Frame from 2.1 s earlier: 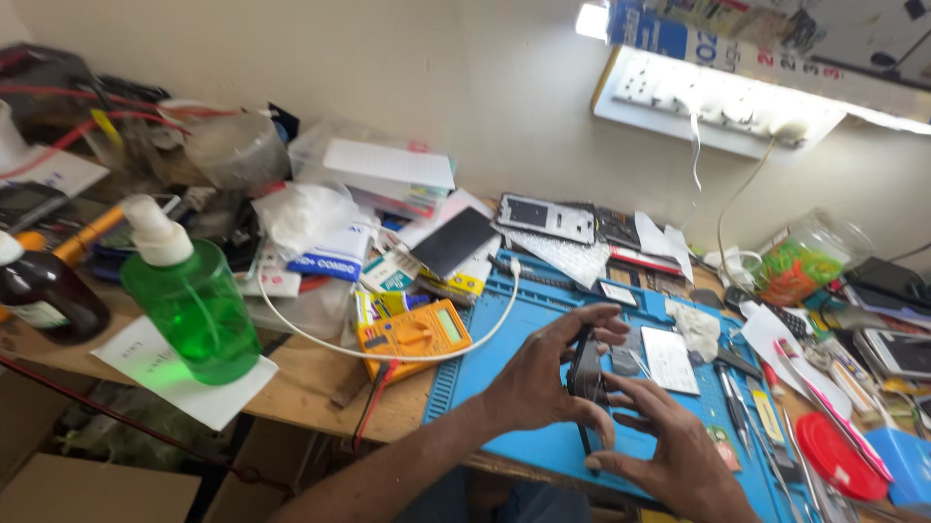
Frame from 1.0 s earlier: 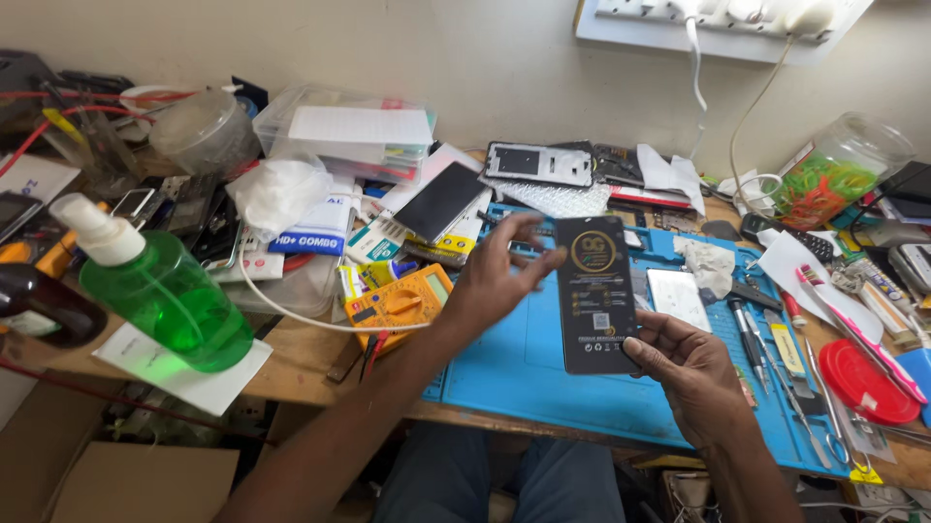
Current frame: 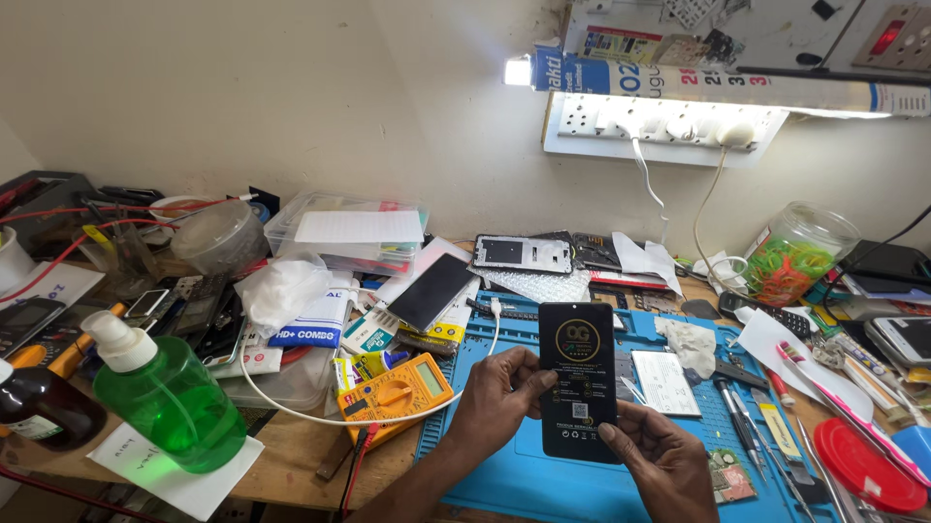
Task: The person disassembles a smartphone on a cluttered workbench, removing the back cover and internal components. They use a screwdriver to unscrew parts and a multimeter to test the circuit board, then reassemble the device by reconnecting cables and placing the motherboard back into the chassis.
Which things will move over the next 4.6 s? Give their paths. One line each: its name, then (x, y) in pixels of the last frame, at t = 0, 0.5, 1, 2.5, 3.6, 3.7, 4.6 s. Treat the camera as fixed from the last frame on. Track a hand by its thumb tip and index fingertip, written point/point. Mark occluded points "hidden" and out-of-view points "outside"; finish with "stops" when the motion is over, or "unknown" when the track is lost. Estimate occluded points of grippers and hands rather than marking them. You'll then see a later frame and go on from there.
smartphone display chassis with orange flex cable: (579, 382) (550, 390) (478, 428) (506, 440) (574, 448) (570, 449) (560, 462)
left hand: (557, 375)/(549, 380) (531, 400)/(535, 387) (449, 445)/(458, 412) (478, 456)/(486, 432) (518, 479)/(528, 381) (513, 478)/(525, 382) (501, 481)/(508, 439)
right hand: (606, 433)/(607, 405) (578, 464)/(587, 423) (654, 371)/(649, 350) (658, 454)/(649, 411) (619, 515)/(618, 412) (619, 517)/(615, 410) (600, 507)/(587, 420)

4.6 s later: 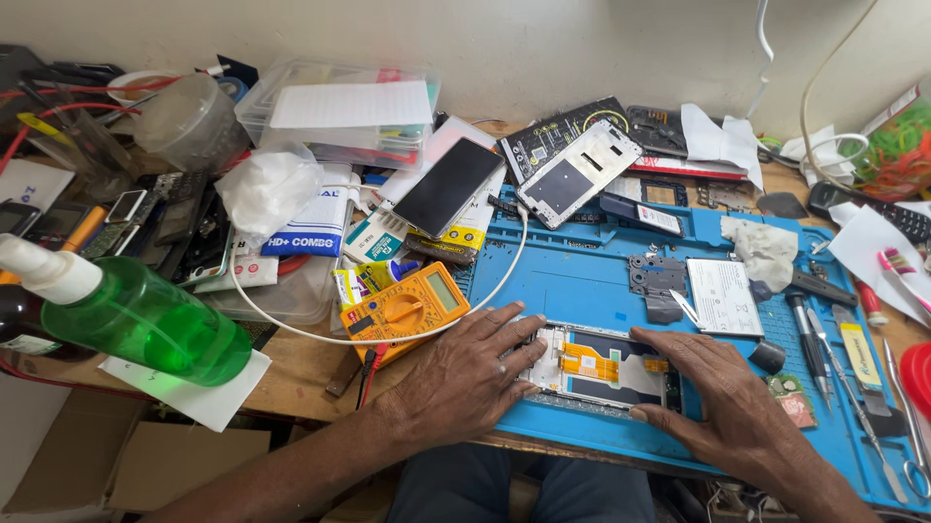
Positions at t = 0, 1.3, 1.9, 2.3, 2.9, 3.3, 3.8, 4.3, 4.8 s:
smartphone display chassis with orange flex cable: (599, 369) (600, 370) (605, 361) (607, 372) (608, 366) (608, 365) (595, 359) (627, 395) (636, 392)
left hand: (530, 389)/(539, 345) (536, 397)/(555, 350) (585, 429)/(600, 357) (626, 388)/(648, 359) (649, 368)/(667, 350) (598, 410)/(620, 326) (630, 376)/(623, 325) (648, 349)/(654, 321) (641, 335)/(640, 328)
right hand: (640, 413)/(634, 324) (631, 434)/(645, 341) (666, 420)/(680, 357) (704, 403)/(704, 363) (709, 401)/(716, 363) (702, 406)/(715, 371) (673, 397)/(695, 350) (692, 337)/(703, 300) (671, 328)/(672, 310)

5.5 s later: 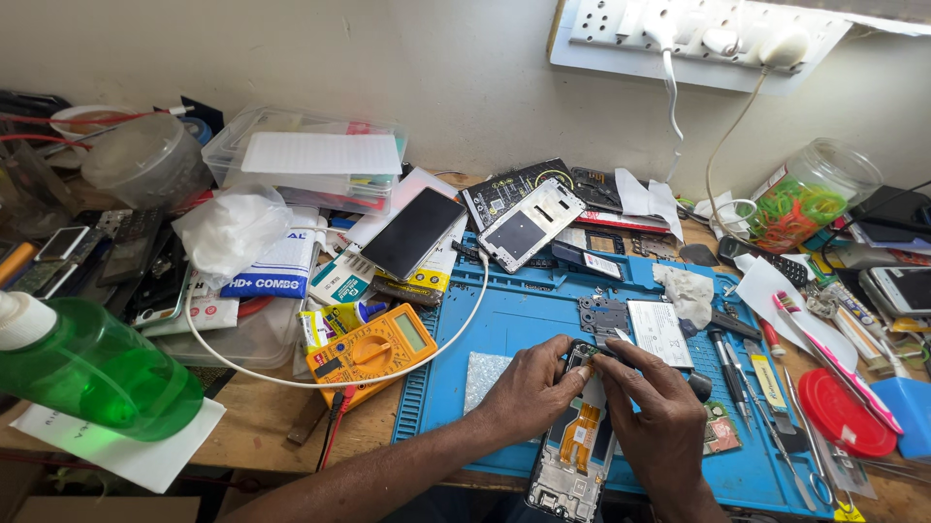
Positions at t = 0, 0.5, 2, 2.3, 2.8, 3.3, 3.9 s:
right hand: (602, 377)/(600, 355) (602, 378)/(598, 353) (617, 390)/(593, 359) (616, 391)/(591, 361) (620, 404)/(595, 371) (607, 371)/(600, 351) (607, 371)/(598, 353)

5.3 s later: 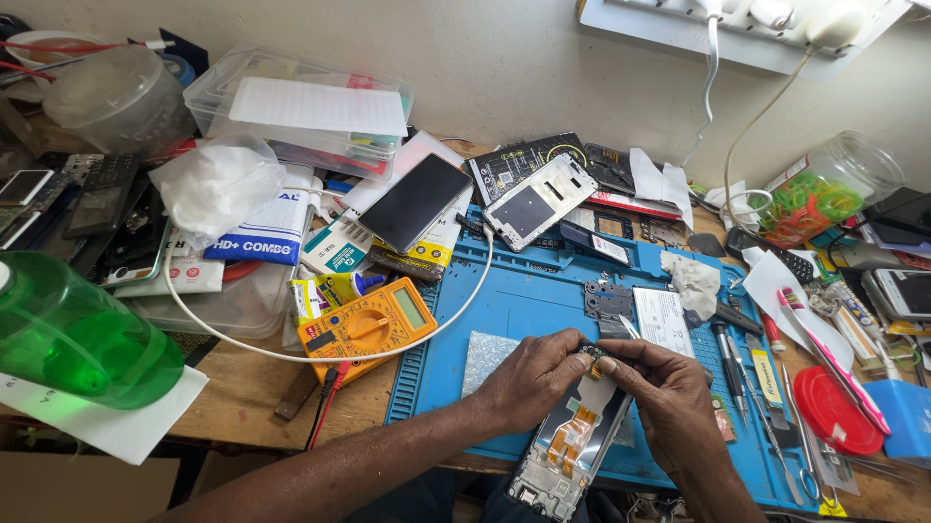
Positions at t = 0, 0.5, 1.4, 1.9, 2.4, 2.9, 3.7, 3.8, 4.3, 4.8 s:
smartphone display chassis with orange flex cable: (573, 431) (574, 433) (570, 428) (559, 428) (556, 430) (557, 430) (542, 398) (548, 401) (557, 406) (557, 407)
left hand: (587, 354)/(575, 376) (586, 352)/(574, 376) (584, 360)/(570, 374) (586, 367)/(572, 378) (585, 369)/(571, 380) (590, 369)/(572, 382) (591, 370)/(592, 351) (591, 370)/(597, 350) (568, 470)/(594, 396) (568, 460)/(590, 399)
right hand: (610, 368)/(605, 347) (605, 363)/(600, 344) (599, 378)/(604, 356) (608, 370)/(606, 352) (600, 368)/(596, 348) (599, 369)/(595, 349) (617, 392)/(612, 360) (617, 396)/(616, 365) (624, 427)/(613, 395) (621, 437)/(606, 396)

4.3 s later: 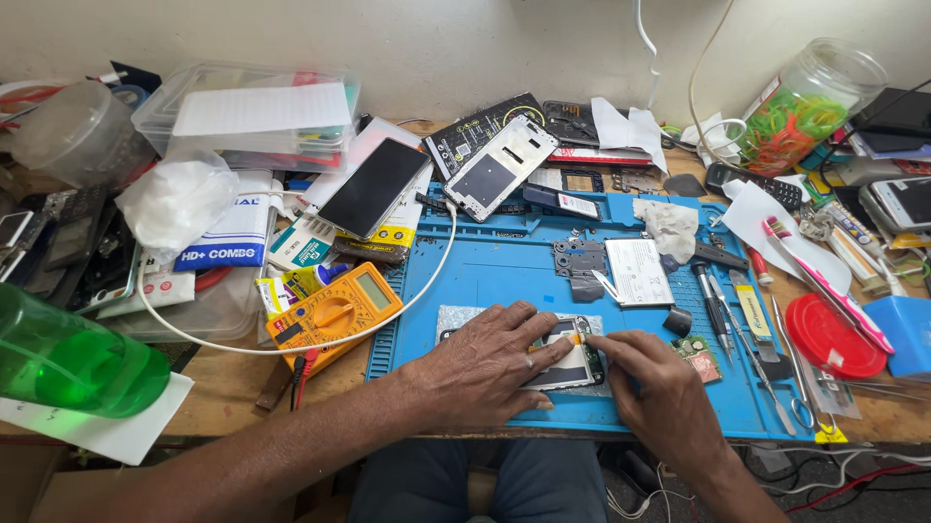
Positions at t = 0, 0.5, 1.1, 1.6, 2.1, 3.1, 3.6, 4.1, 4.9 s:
left hand: (547, 413)/(567, 340) (548, 404)/(566, 343) (469, 404)/(487, 313) (463, 407)/(470, 339) (458, 396)/(457, 327) (456, 389)/(445, 297) (449, 385)/(446, 322) (447, 380)/(441, 323) (471, 387)/(464, 304)
right hand: (607, 366)/(591, 337) (606, 377)/(584, 339) (589, 392)/(585, 322) (559, 411)/(556, 337) (576, 395)/(576, 344) (603, 383)/(605, 351) (604, 376)/(607, 340) (725, 318)/(727, 297) (764, 335)/(770, 319)

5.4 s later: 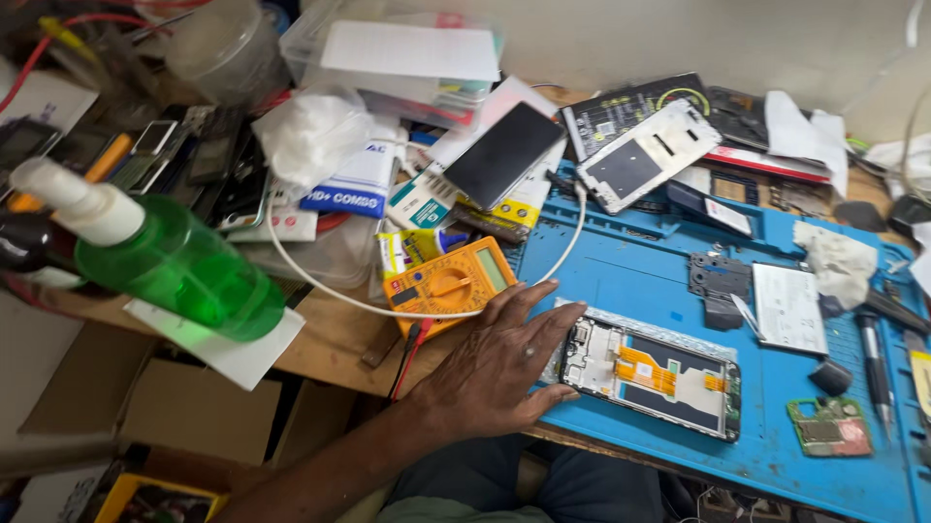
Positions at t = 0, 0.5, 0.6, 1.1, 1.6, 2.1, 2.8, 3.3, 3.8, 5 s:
smartphone display chassis with orange flex cable: (649, 379) (634, 365) (634, 363) (633, 361) (633, 363) (641, 370) (641, 372) (642, 374) stops
double-ended metal spudger: (839, 419) (708, 372) (690, 374) (683, 375) (682, 379) (673, 396) (681, 398) (670, 415) (678, 411) (671, 430)
right hand: (881, 396)/(916, 380) (628, 374)/(682, 353) (621, 374)/(671, 354) (620, 375)/(665, 361) (618, 377)/(667, 362) (611, 380)/(660, 372) (613, 382)/(658, 370) (603, 388)/(644, 381) (606, 388)/(649, 380) (596, 396)/(638, 389)

